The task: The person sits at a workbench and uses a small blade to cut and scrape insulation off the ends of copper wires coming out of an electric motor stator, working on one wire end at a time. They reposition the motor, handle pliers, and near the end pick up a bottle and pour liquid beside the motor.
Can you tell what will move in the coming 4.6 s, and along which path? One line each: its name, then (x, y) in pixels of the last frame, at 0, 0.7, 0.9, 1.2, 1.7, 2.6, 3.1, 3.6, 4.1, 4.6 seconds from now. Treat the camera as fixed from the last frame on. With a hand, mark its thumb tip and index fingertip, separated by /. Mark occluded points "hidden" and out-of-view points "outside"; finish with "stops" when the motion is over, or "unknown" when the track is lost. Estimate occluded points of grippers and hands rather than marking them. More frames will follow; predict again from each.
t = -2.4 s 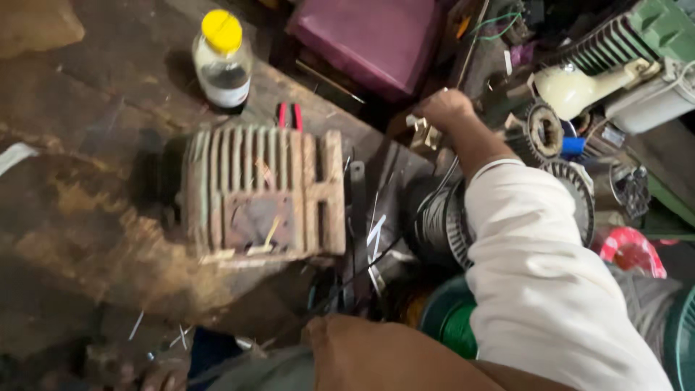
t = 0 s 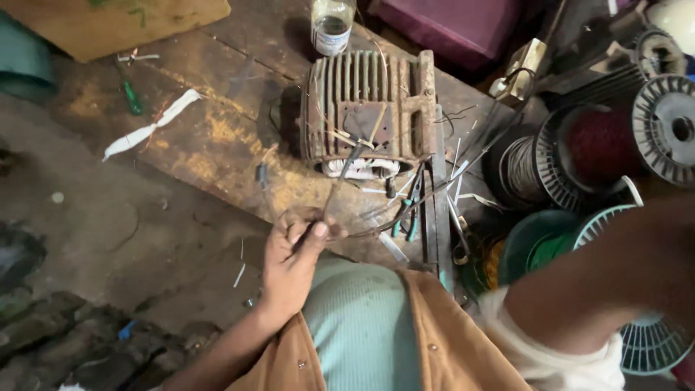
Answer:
test probe with short black tip: (267, 195) (288, 181) (287, 165) (302, 164) (303, 150) (301, 153) (305, 168) (303, 154) stops
test probe with long black tip: (338, 182) (457, 220) (448, 225) (399, 228) (408, 201) (425, 183) (420, 182) (395, 150) (386, 134) (388, 134)
left hand: (323, 230)/(306, 239) (286, 206)/(303, 221) (277, 183)/(285, 197) (290, 180)/(298, 190) (290, 170)/(301, 180) (286, 173)/(297, 180) (291, 190)/(297, 197) (288, 178)/(298, 186) stops

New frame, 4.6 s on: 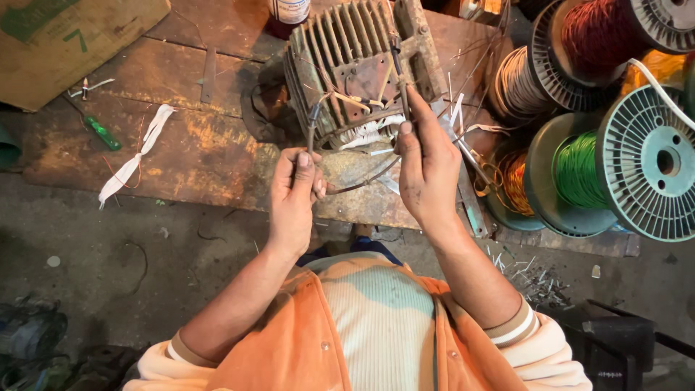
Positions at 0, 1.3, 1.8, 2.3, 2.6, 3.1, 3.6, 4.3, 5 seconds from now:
test probe with short black tip: (312, 131) (322, 152) (323, 142) (338, 138) (345, 137) (351, 138) (347, 141) stops
test probe with long black tip: (402, 81) (426, 148) (437, 134) (430, 134) (427, 133) (426, 132) (424, 137) (421, 137) (418, 137)
left hand: (305, 159)/(317, 163) (319, 173)/(314, 177) (321, 157)/(314, 165) (332, 153)/(322, 161) (343, 149)/(333, 158) (352, 151)/(341, 159) (346, 155)/(336, 161) stops
right hand: (407, 127)/(413, 90) (431, 170)/(434, 150) (449, 156)/(446, 140) (444, 155)/(440, 138) (440, 156)/(435, 138) (439, 156)/(432, 140) (434, 159)/(429, 151) (429, 163)/(424, 154) (425, 164)/(422, 154)

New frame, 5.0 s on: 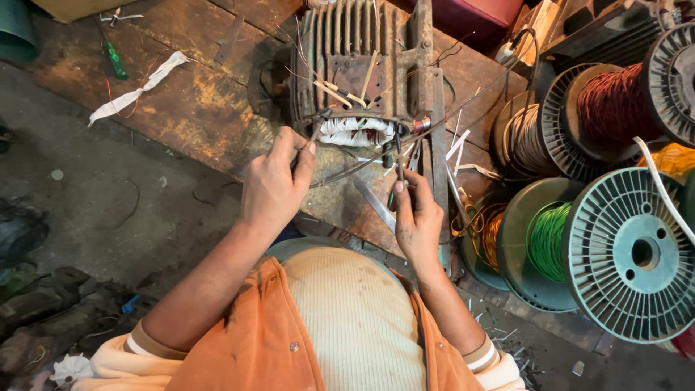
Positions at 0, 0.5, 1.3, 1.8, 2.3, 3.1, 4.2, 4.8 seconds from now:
test probe with long black tip: (400, 155) (399, 157) (399, 146) (392, 150) (391, 150) (413, 135) (426, 124) (395, 117)
right hand: (399, 183)/(400, 173) (397, 185)/(400, 174) (407, 173)/(406, 160) (401, 177)/(401, 164) (399, 177)/(399, 164) (420, 167)/(420, 152) (432, 158)/(433, 142) (400, 162)/(403, 140)

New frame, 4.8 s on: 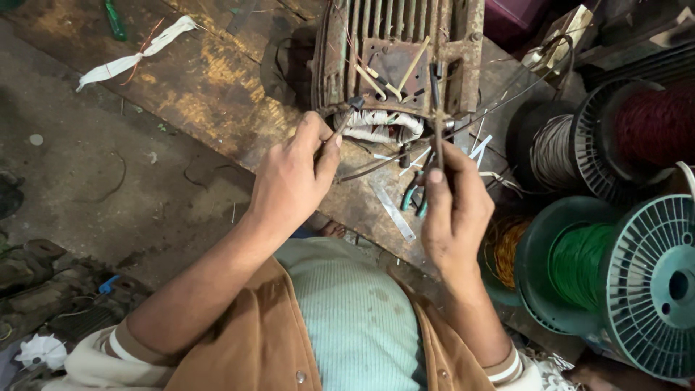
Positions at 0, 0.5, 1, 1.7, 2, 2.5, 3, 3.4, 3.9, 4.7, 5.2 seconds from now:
test probe with long black tip: (438, 116) (424, 81) (368, 115) (381, 116) (394, 160) (429, 161) (429, 155) (430, 157) (428, 157) (439, 151) (443, 115)
right hand: (438, 167)/(442, 143) (423, 137)/(429, 109) (384, 162)/(385, 136) (389, 167)/(390, 142) (406, 192)/(409, 176) (432, 192)/(433, 180) (432, 186)/(432, 173) (434, 189)/(433, 178) (429, 189)/(429, 176) (442, 185)/(442, 172) (451, 156)/(450, 139)

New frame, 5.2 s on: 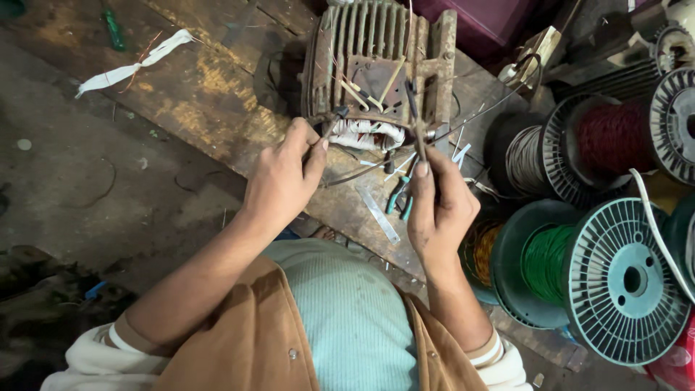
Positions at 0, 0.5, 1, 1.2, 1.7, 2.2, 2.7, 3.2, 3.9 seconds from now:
test probe with long black tip: (418, 126) (401, 104) (354, 118) (376, 128) (381, 155) (381, 154) (384, 152) (352, 117) (398, 93)
right hand: (425, 162)/(425, 147) (401, 146)/(401, 128) (373, 156)/(370, 141) (384, 170)/(383, 157) (391, 182)/(392, 172) (389, 181)/(390, 171) (391, 179)/(392, 170) (365, 150)/(366, 134) (396, 137)/(400, 119)

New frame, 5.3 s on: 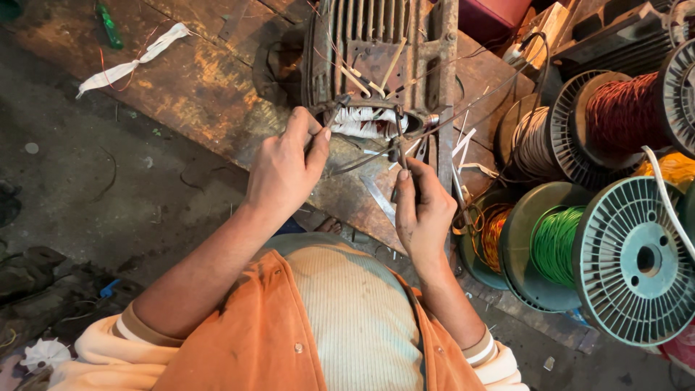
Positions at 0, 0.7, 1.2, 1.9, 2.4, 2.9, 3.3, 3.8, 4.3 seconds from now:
test probe with long black tip: (401, 142) (401, 142) (403, 142) (415, 76) (407, 74) (364, 103) (350, 110) (392, 139) (392, 142)
right hand: (404, 171)/(406, 160) (404, 171)/(406, 160) (409, 171)/(409, 161) (415, 122)/(417, 106) (408, 118)/(407, 102) (370, 141)/(369, 127) (365, 139)/(364, 124) (400, 168)/(402, 159) (399, 170)/(400, 162)

